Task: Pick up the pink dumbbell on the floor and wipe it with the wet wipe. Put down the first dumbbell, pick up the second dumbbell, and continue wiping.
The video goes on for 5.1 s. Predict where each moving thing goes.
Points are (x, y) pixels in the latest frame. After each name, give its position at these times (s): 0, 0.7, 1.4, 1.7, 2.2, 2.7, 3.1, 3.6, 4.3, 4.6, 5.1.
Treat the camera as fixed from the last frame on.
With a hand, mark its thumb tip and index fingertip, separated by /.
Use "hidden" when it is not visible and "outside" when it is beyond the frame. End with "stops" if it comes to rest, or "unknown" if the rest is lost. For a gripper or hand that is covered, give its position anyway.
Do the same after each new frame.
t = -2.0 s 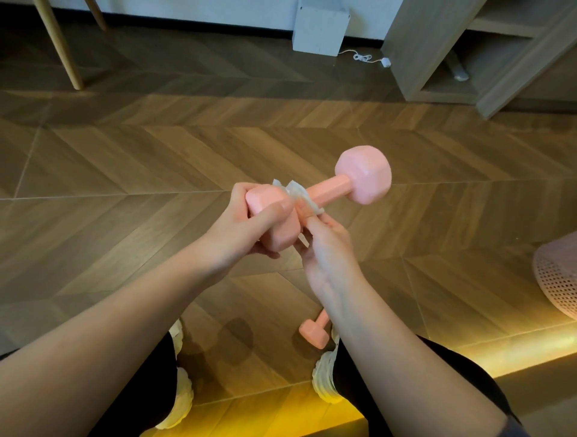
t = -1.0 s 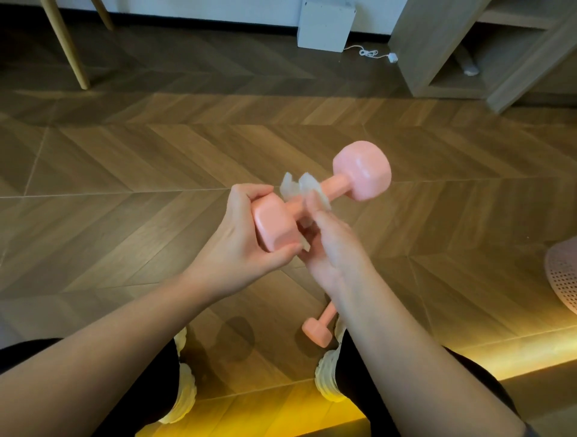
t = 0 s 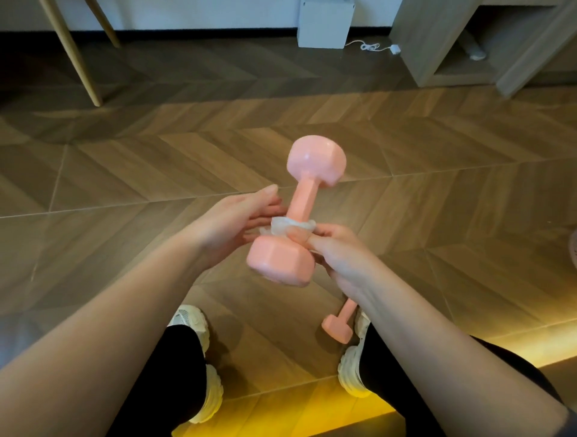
pink dumbbell: (299, 210) (268, 227) (261, 241) (261, 243) (262, 241) (266, 249) stops
pink dumbbell: (345, 313) (345, 313) (345, 313) (345, 313) (345, 313) (350, 309) (343, 302) (305, 200) (237, 230) (252, 233) (262, 245)
white wet wipe: (291, 226) (295, 237) (305, 235) (304, 240) (313, 242) (382, 269) (377, 263) (375, 164) (327, 202) (332, 197) (332, 196)
left hand: (278, 188)/(286, 203) (272, 210)/(275, 215) (266, 225)/(263, 231) (266, 226)/(263, 233) (267, 227)/(252, 231) (354, 290)/(342, 289) (363, 286)/(352, 286) (349, 168)/(325, 194) (286, 194)/(277, 236) (296, 199)/(284, 239) (311, 219)/(281, 262)
right hand: (285, 230)/(282, 233) (292, 241)/(299, 244) (306, 234)/(307, 235) (304, 239)/(306, 240) (313, 242)/(317, 244) (386, 270)/(386, 274) (382, 264)/(378, 267) (375, 173)/(356, 163) (333, 206)/(308, 176) (334, 200)/(313, 175) (336, 203)/(312, 183)

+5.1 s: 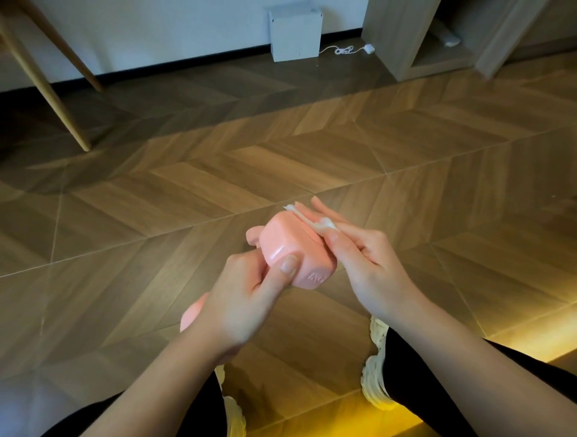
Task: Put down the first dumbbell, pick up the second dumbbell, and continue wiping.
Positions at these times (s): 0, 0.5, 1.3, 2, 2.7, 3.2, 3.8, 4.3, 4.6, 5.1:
pink dumbbell: (250, 285) (260, 288) (265, 289) (257, 284) (266, 285) (270, 286) (261, 286) (255, 286) stops
left hand: (294, 253)/(274, 295) (299, 259)/(281, 293) (282, 235)/(279, 288) (266, 225)/(267, 276) (282, 238)/(283, 285) (294, 242)/(286, 288) (279, 230)/(276, 284) (265, 219)/(272, 280) (275, 224)/(282, 283) (262, 220)/(273, 278)

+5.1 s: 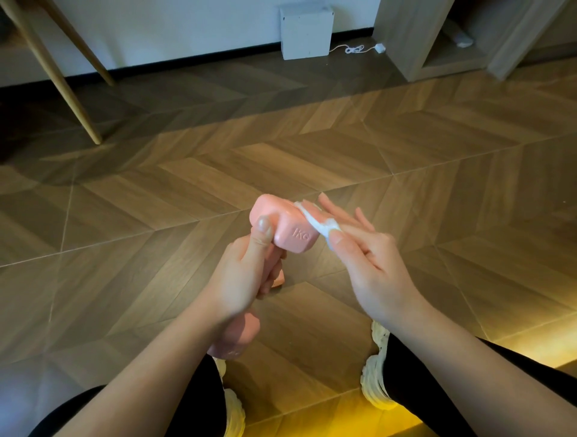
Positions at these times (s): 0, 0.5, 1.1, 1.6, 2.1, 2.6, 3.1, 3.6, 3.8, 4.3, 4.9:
pink dumbbell: (261, 277) (248, 273) (259, 224) (223, 229) (233, 231) (231, 231) (229, 228) (231, 227) (229, 226) (235, 227) (236, 225)
white wet wipe: (321, 223) (328, 243) (331, 261) (280, 234) (293, 250) (297, 228) (300, 237) (301, 240) (310, 226) (293, 251) (312, 227)
left hand: (268, 213)/(276, 272) (312, 281)/(284, 275) (277, 220)/(280, 245) (236, 200)/(226, 217) (246, 203)/(235, 221) (244, 206)/(232, 221) (239, 203)/(227, 218) (236, 193)/(230, 214) (236, 198)/(228, 215) (234, 190)/(230, 212) (241, 191)/(235, 212)
right hand: (329, 227)/(299, 207) (302, 258)/(293, 264) (303, 239)/(310, 240) (294, 251)/(269, 225) (273, 265)/(273, 242) (278, 233)/(268, 247) (281, 243)/(276, 233) (285, 243)/(280, 231) (286, 230)/(279, 239) (280, 256)/(288, 221) (286, 235)/(278, 233)

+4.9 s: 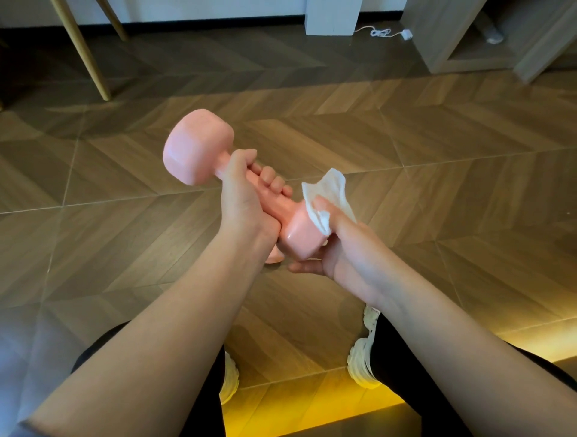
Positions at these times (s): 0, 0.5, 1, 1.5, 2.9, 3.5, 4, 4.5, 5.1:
white wet wipe: (328, 198) (314, 218) (311, 225) (330, 205) (325, 207) (310, 221) (339, 200) (342, 202) (310, 225)
left hand: (261, 154)/(254, 174) (251, 163)/(240, 177) (255, 162)/(246, 176) (265, 159)/(255, 176) (250, 153)/(244, 172) (250, 148)/(246, 171) (259, 153)/(255, 175) (253, 142)/(252, 168) (255, 154)/(247, 172)
right hand: (303, 202)/(292, 202) (297, 223)/(293, 194) (294, 228)/(294, 206) (309, 206)/(284, 216) (305, 209)/(292, 201) (298, 220)/(301, 193) (322, 191)/(298, 206) (325, 192)/(285, 220) (293, 226)/(295, 203)

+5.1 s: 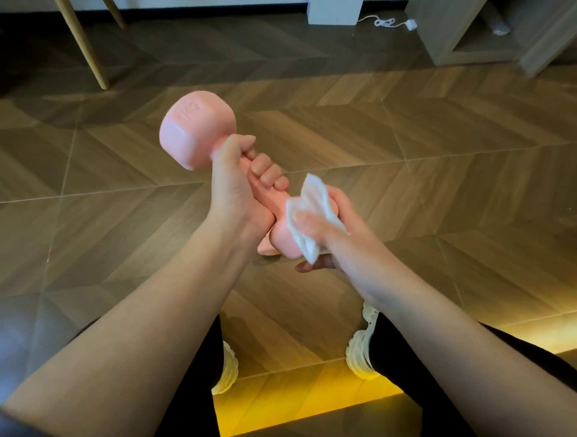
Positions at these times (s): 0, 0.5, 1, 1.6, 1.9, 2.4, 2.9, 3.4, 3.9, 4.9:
pink dumbbell: (250, 178) (258, 177) (258, 179) (252, 180) (258, 180) (265, 185) (238, 181) (250, 183) (264, 191) (277, 195)
white wet wipe: (312, 214) (315, 208) (330, 197) (320, 209) (330, 204) (331, 202) (298, 187) (303, 207) (298, 230) (300, 231)
left hand: (257, 142)/(248, 159) (265, 135)/(260, 158) (262, 137)/(258, 159) (251, 136)/(244, 160) (259, 129)/(260, 156) (270, 135)/(269, 163) (234, 139)/(234, 160) (258, 146)/(252, 162) (283, 154)/(272, 174) (305, 167)/(292, 176)
right hand: (295, 215)/(297, 192) (298, 203)/(293, 204) (309, 192)/(296, 203) (300, 211)/(291, 197) (308, 196)/(300, 184) (316, 197)/(343, 176) (282, 240)/(294, 184) (289, 257)/(303, 218) (285, 281)/(295, 239) (285, 279)/(299, 250)

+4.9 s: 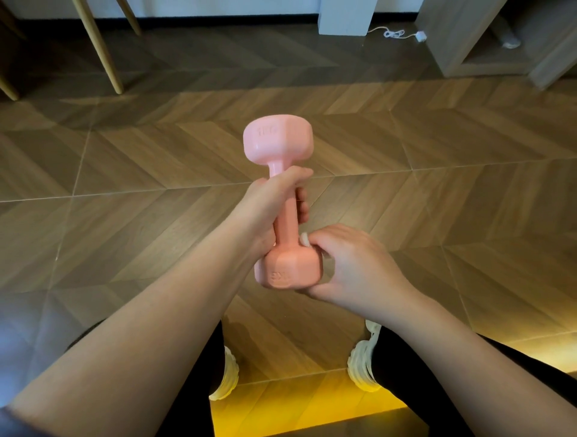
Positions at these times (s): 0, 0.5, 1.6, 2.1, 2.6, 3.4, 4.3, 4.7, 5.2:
white wet wipe: (306, 239) (310, 235) (316, 233) (307, 232) (318, 227) (311, 224) (305, 231) (315, 234) (314, 235)
left hand: (313, 176)/(300, 185) (302, 169)/(288, 180) (310, 177)/(300, 185) (300, 173)/(288, 185) (309, 174)/(300, 180) (301, 169)/(291, 181) (293, 154)/(281, 176) (307, 151)/(295, 178) (316, 173)/(299, 182)
right hand: (290, 286)/(304, 258) (288, 289)/(312, 249) (294, 287)/(317, 247) (284, 292)/(302, 251) (289, 282)/(320, 243) (295, 278)/(312, 236) (296, 294)/(304, 235) (299, 291)/(317, 239) (310, 285)/(318, 245)

